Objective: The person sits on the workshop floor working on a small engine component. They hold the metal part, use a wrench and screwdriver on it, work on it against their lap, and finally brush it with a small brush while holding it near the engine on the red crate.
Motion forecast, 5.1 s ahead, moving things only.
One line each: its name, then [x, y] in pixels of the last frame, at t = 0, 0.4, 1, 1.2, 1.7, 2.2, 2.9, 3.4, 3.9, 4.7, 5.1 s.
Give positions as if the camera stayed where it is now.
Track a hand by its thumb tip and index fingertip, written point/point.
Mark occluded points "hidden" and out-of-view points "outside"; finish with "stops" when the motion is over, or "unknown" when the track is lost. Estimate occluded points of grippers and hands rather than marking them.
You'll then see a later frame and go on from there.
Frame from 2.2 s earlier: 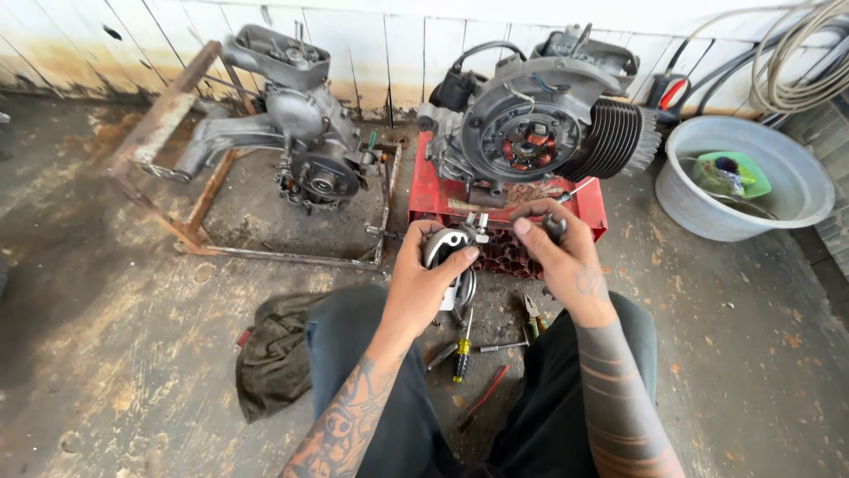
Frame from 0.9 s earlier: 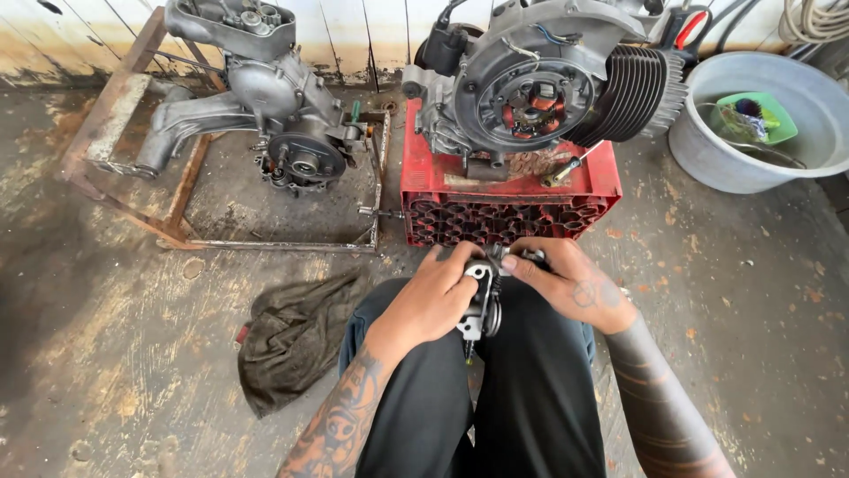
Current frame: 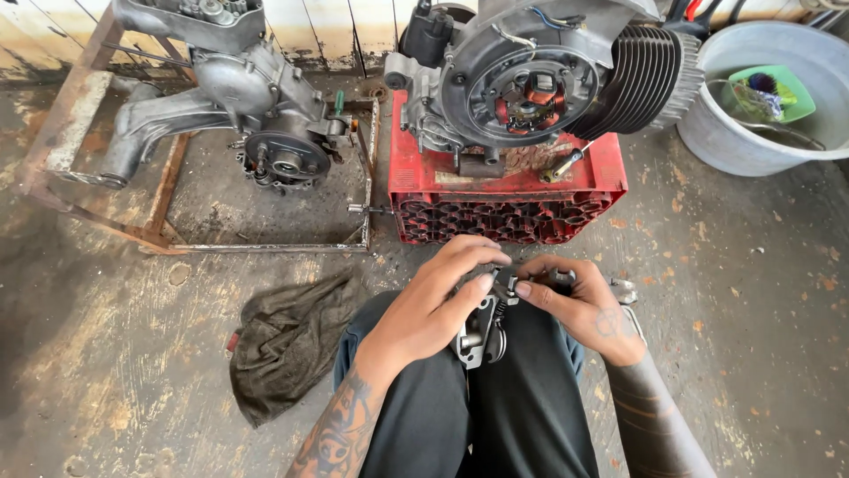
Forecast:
open-ended steel wrench: [558, 278] [556, 275] [556, 277] [558, 278] [560, 275] [559, 279] [563, 280] [563, 279] [606, 290] [576, 326] [573, 326]
left hand: [483, 282]/[509, 260] [496, 291]/[521, 266] [512, 274]/[520, 268] [514, 275]/[519, 269] [513, 276]/[522, 272] [518, 278]/[517, 273] [520, 279]/[525, 274] [519, 278]/[528, 275] stops
right hand: [517, 289]/[516, 288] [517, 292]/[521, 289] [516, 293]/[518, 288] [519, 293]/[519, 288] [516, 294]/[520, 288] [515, 296]/[519, 290] [520, 295]/[522, 288] [522, 293]/[522, 287] [629, 310]/[617, 295] [588, 353]/[577, 338] [590, 357]/[578, 340]

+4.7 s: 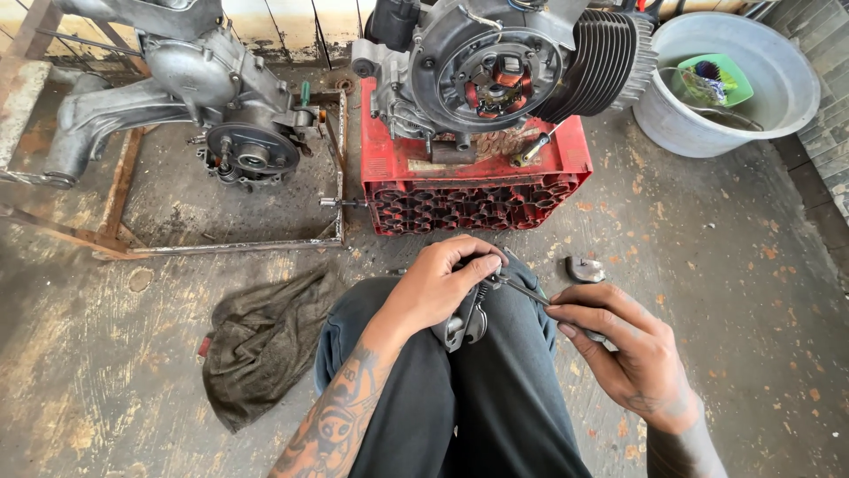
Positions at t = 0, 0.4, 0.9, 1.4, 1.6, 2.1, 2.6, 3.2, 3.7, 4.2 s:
open-ended steel wrench: [550, 305] [548, 305] [549, 292] [513, 255] [516, 247] [558, 298] [549, 302] [542, 276] [544, 266] [544, 294]
right hand: [564, 330]/[552, 316] [565, 334]/[553, 318] [567, 309]/[548, 283] [503, 252]/[490, 243] [509, 245]/[501, 235] [567, 303]/[557, 283] [554, 313]/[554, 293] [552, 285]/[550, 267] [547, 266]/[541, 260] [550, 290]/[544, 288]

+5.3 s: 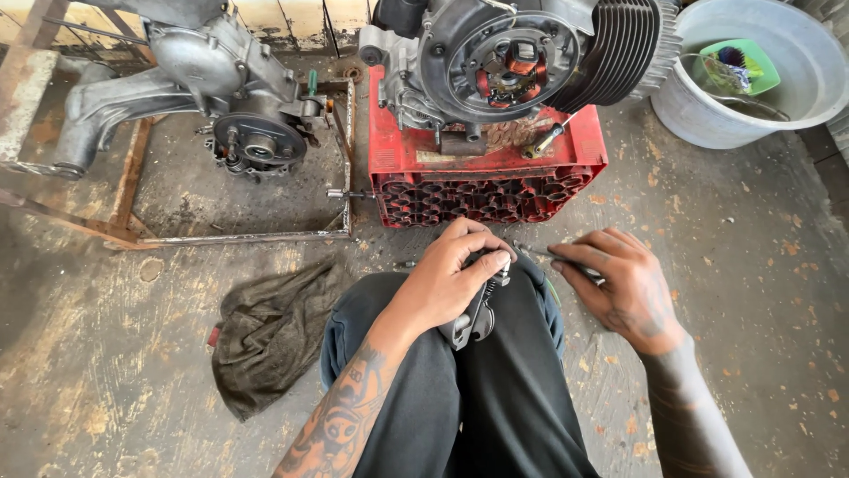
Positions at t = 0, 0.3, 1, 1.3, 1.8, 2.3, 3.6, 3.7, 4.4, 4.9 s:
open-ended steel wrench: [557, 260] [554, 289] [540, 261] [544, 260] [550, 282] [545, 278] [550, 285] [549, 285] [536, 290] [537, 266]
right hand: [557, 262]/[553, 253] [560, 288]/[555, 284] [521, 255]/[516, 251] [536, 258]/[530, 250] [552, 284]/[546, 274] [551, 278]/[541, 272] [555, 287]/[548, 275] [554, 286]/[546, 276] [547, 306]/[541, 287] [529, 263]/[524, 259]

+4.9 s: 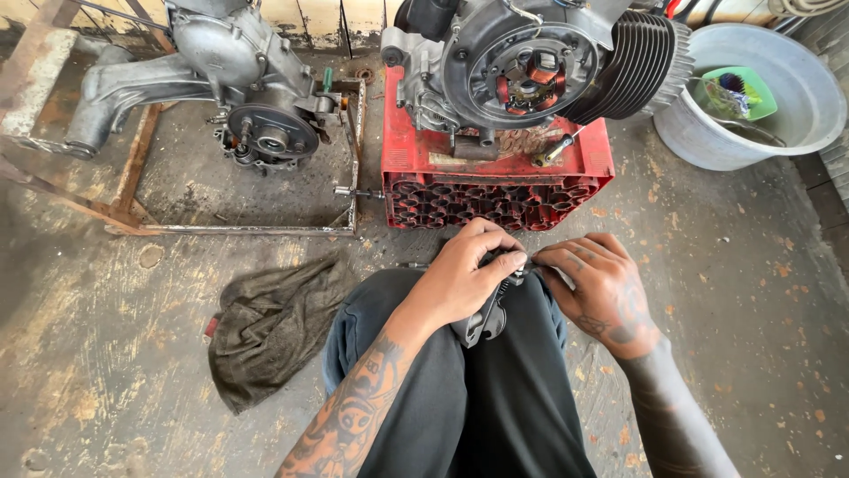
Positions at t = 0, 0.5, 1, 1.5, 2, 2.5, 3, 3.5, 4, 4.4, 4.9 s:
open-ended steel wrench: [549, 268] [547, 268] [551, 273] [551, 274] [550, 275] [552, 276] [555, 279] [557, 285] stops
right hand: [541, 265]/[537, 261] [527, 255]/[530, 259] [533, 263]/[536, 263] [535, 267]/[535, 265] [535, 266]/[537, 265] [537, 264]/[537, 265] [552, 271]/[547, 273] [565, 278]/[554, 277] [568, 299]/[561, 282] stops

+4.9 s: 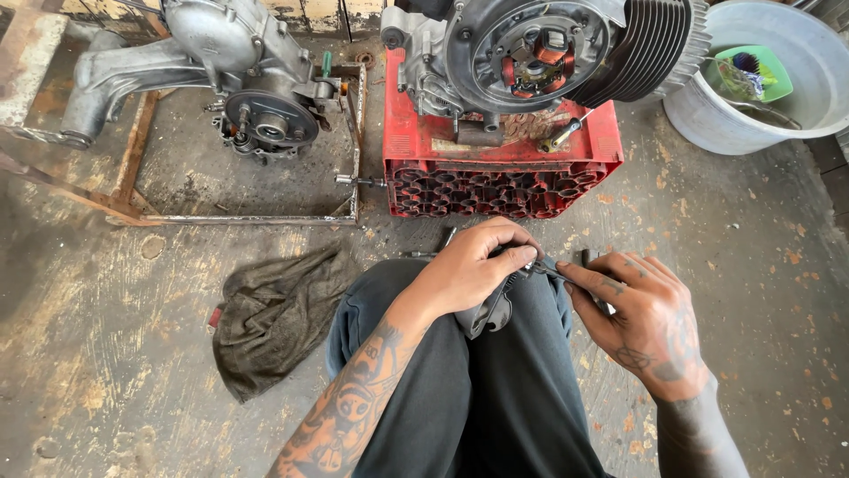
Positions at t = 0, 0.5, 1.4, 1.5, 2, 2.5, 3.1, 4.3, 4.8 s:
grey metal gear selector housing: [490, 300] [490, 299] [490, 299] [490, 301] [491, 301] [491, 300] [497, 300] [498, 288] [497, 277]
open-ended steel wrench: [569, 280] [567, 285] [565, 276] [564, 279] [564, 279] [565, 278] [568, 274] [596, 269] [583, 285]
left hand: [527, 255]/[535, 254] [530, 254]/[533, 253] [535, 258]/[531, 250] [530, 256]/[534, 251] [532, 257]/[537, 252] [532, 258]/[545, 262] [543, 259]/[541, 261] [507, 234]/[523, 223] [508, 295]/[497, 246]
right hand: [572, 287]/[564, 269] [569, 293]/[563, 265] [567, 284]/[561, 266] [566, 286]/[559, 267] [566, 287]/[560, 268] [564, 275]/[557, 267] [567, 271]/[559, 263] [592, 267]/[586, 255] [592, 291]/[581, 281]

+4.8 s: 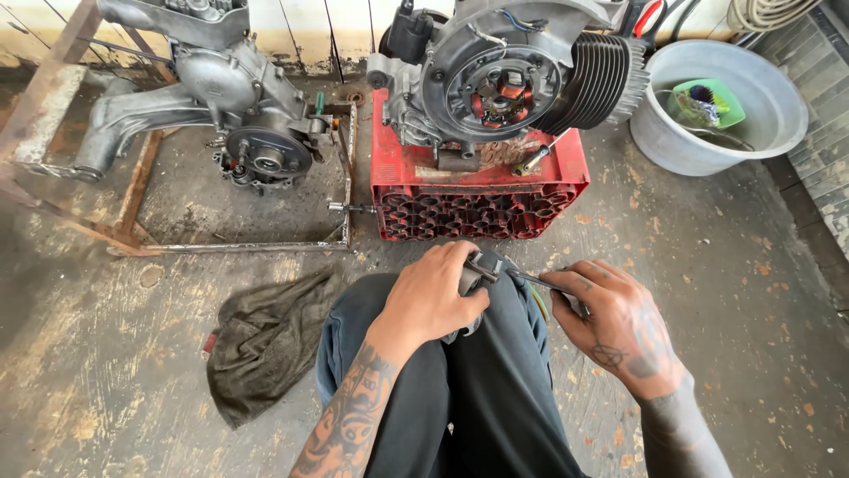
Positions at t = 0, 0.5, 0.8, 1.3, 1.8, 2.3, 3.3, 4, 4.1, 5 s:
grey metal gear selector housing: [474, 281] [473, 292] [454, 243] [395, 139] [391, 149] [382, 124] [415, 113] [430, 130] [432, 132] [419, 125]
open-ended steel wrench: [547, 284] [568, 281] [572, 235] [561, 38] [518, 76] [484, 75] [485, 78] [515, 105] [513, 108] [505, 99]
left hand: [482, 297]/[473, 255] [463, 317]/[452, 279] [458, 264]/[443, 234] [390, 89]/[400, 86] [372, 102]/[392, 108] [414, 142]/[383, 89] [445, 134]/[421, 74] [448, 165]/[452, 99] [448, 174]/[457, 107] [441, 158]/[432, 86]
right hand: [554, 290]/[544, 281] [573, 293]/[568, 283] [579, 251]/[580, 232] [568, 38]/[577, 17] [519, 81]/[518, 67] [490, 86]/[487, 69] [500, 86]/[491, 84] [528, 108]/[519, 100] [524, 117]/[513, 103] [520, 107]/[510, 97]

